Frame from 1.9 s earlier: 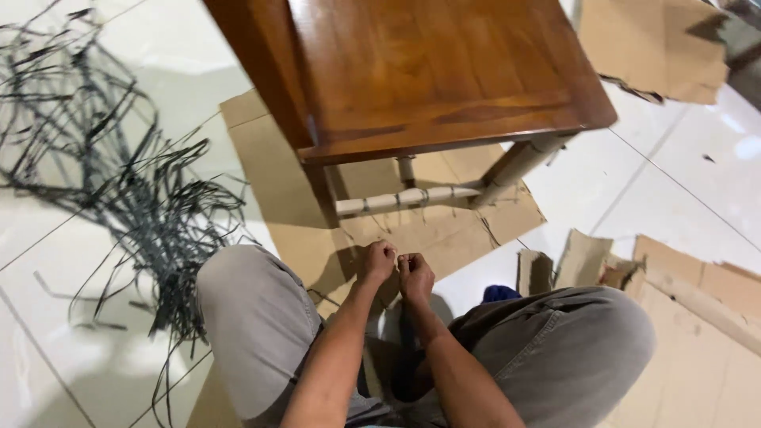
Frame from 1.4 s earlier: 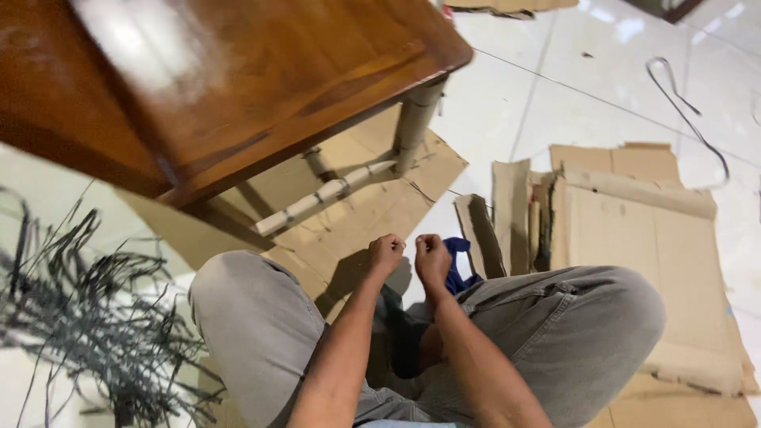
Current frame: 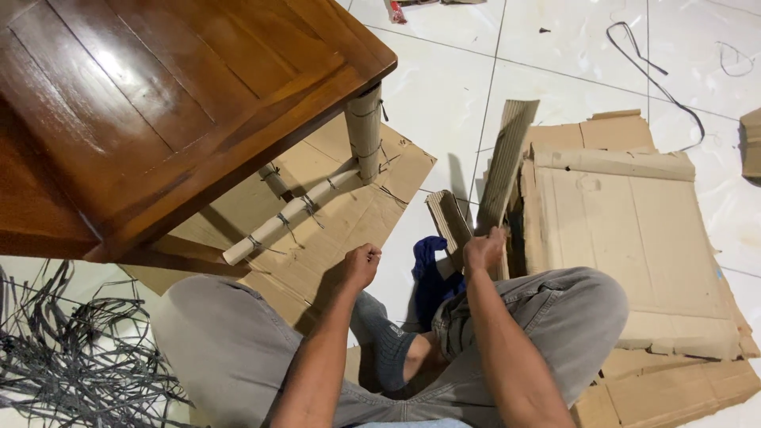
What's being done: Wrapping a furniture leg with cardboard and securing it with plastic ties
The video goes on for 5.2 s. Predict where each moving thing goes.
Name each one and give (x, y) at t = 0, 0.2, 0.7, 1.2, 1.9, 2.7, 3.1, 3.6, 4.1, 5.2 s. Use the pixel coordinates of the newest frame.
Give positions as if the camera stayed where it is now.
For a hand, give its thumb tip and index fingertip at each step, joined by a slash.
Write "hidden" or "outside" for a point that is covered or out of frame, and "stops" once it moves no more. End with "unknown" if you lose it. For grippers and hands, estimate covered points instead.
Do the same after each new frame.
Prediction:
brown wooden chair: (172, 107) (172, 107) (172, 107) (172, 107) (172, 107) (172, 107) (172, 107) (172, 107) (172, 107) (134, 109)
corrugated cardboard strip: (503, 172) (482, 163) (426, 175) (360, 286) (266, 212) (70, 320) (99, 292) (81, 288) (113, 280) (110, 292)
left hand: (378, 257)/(380, 255) (378, 254)/(380, 253) (340, 211)/(368, 215) (375, 246)/(389, 225) (315, 241)/(302, 226) (175, 276)/(132, 264) (180, 243)/(145, 230) (177, 230)/(149, 223) (184, 226)/(135, 223) (191, 245)/(156, 240)
right hand: (487, 238)/(488, 230) (483, 225)/(491, 210) (493, 214)/(483, 218) (436, 204)/(425, 222) (317, 222)/(317, 208) (175, 274)/(176, 266) (187, 247)/(198, 232) (187, 252)/(186, 236) (197, 209)/(197, 202) (181, 197)/(201, 179)

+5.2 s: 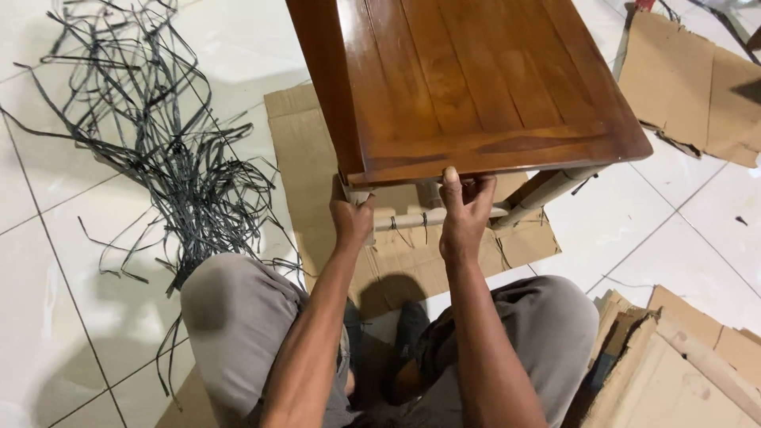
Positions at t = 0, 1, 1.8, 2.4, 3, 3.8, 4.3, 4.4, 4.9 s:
brown wooden chair: (458, 89) (465, 69) (459, 81) stops
corrugated cardboard strip: (360, 202) (400, 172) (407, 170) (417, 192) (419, 187) (419, 188) (420, 183) (420, 186) (415, 187)
left hand: (375, 198)/(358, 178) (427, 179)/(403, 154) (435, 172)/(411, 153) (443, 189)/(418, 173) (446, 195)/(424, 168) (444, 199)/(423, 172) (447, 196)/(422, 169) (447, 197)/(419, 167) (443, 198)/(408, 159)
right hand: (449, 171)/(465, 166) (496, 111)/(505, 107) (422, 209)/(428, 195) (417, 224)/(431, 203) (403, 289)/(404, 275) (433, 227)/(433, 226) (403, 298)/(405, 289) (404, 295)/(404, 289) (401, 290)/(402, 277)

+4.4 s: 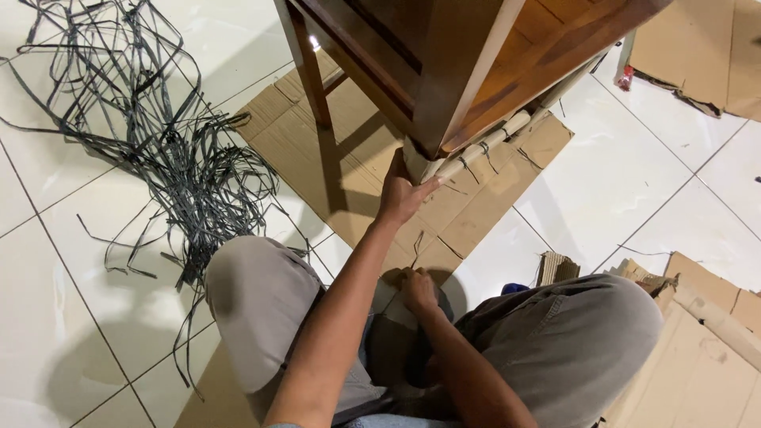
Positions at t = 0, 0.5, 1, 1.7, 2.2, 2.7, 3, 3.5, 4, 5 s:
black plastic tie: (417, 250) (412, 256) (413, 243) (409, 235) (416, 211) (449, 173) (430, 166) (416, 176) (415, 172) (409, 171)
left hand: (449, 181)/(417, 149) (444, 182)/(405, 141) (431, 191)/(395, 150) (420, 219)/(417, 216) (394, 186)/(394, 188) (430, 182)/(402, 155) (431, 175)/(403, 150) (416, 185)/(404, 160) (398, 146)/(408, 141) (396, 167)/(397, 171)
right hand: (405, 281)/(405, 275) (401, 276)/(402, 262) (412, 253)/(406, 250) (417, 228)/(412, 233) (435, 225)/(433, 234) (471, 169)/(467, 176) (445, 155)/(441, 157) (414, 165)/(427, 167) (419, 175)/(425, 168) (422, 175)/(430, 162)

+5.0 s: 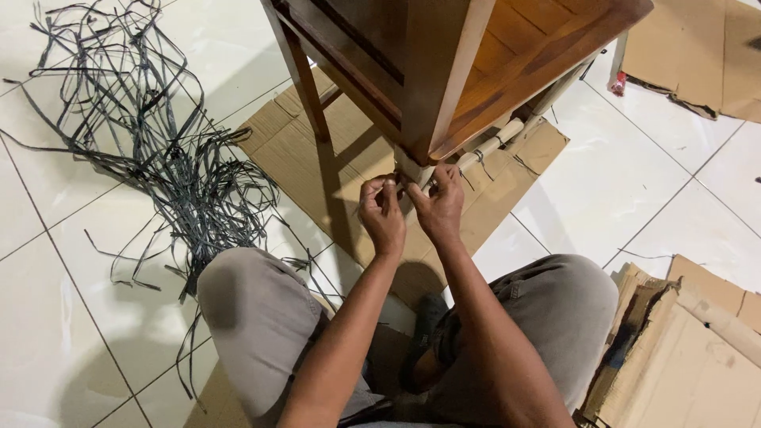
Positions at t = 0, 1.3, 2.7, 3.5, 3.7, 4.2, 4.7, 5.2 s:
black plastic tie: (400, 182) (401, 183) (409, 199) (411, 203) (404, 203) (402, 200) (400, 198) (406, 192)
left hand: (388, 179)/(389, 183) (386, 180)/(388, 179) (410, 202)/(411, 203) (411, 212)/(409, 207) (403, 215)/(404, 210) (396, 214)/(398, 202) (397, 202)/(399, 202) (400, 188)/(407, 190)
right hand: (413, 186)/(420, 173) (412, 185)/(428, 177) (420, 213)/(414, 216) (422, 212)/(417, 217) (403, 201)/(407, 202) (405, 203)/(405, 202) (407, 208)/(405, 206) (408, 201)/(410, 206)

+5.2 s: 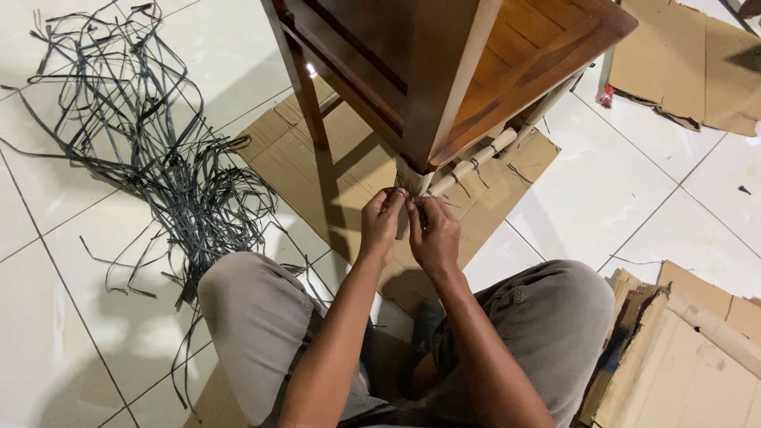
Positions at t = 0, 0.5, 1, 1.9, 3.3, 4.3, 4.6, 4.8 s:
left hand: (401, 192)/(407, 194) (404, 196)/(406, 196) (403, 208)/(407, 196) (394, 193)/(397, 195) (389, 189)/(390, 187) (419, 196)/(416, 193) (418, 197)/(422, 195) (417, 196)/(414, 194)
right hand: (410, 205)/(411, 209) (416, 199)/(422, 199) (411, 206)/(411, 206) (435, 196)/(439, 197) (438, 199)/(436, 197) (421, 206)/(422, 206) (422, 208)/(419, 212) (421, 208)/(419, 215)

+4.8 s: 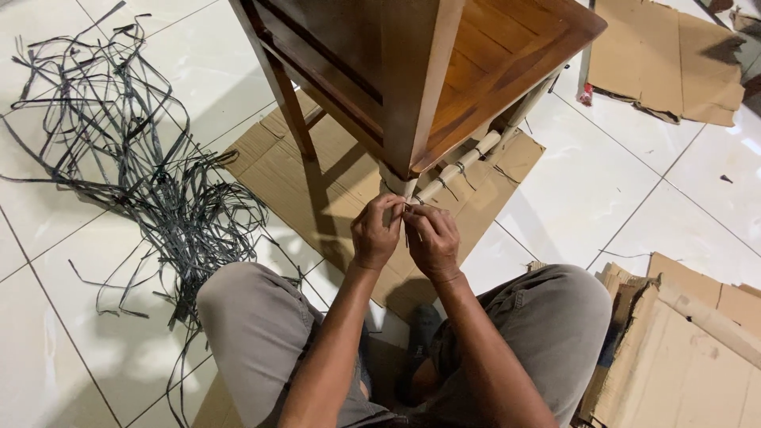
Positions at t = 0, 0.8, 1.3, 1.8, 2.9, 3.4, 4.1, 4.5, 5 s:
left hand: (403, 200)/(400, 198) (403, 201)/(405, 195) (403, 203)/(404, 195) (400, 202)/(402, 197) (399, 205)/(396, 204) (394, 203)/(394, 203) (383, 193)/(383, 191) (381, 192)/(384, 189) (356, 215)/(358, 214)
right hand: (407, 213)/(405, 220) (411, 209)/(410, 219) (413, 209)/(411, 217) (411, 203)/(418, 206) (405, 206)/(402, 203) (402, 206)/(401, 203) (408, 213)/(409, 220) (406, 225)/(406, 231) (398, 238)/(395, 246)

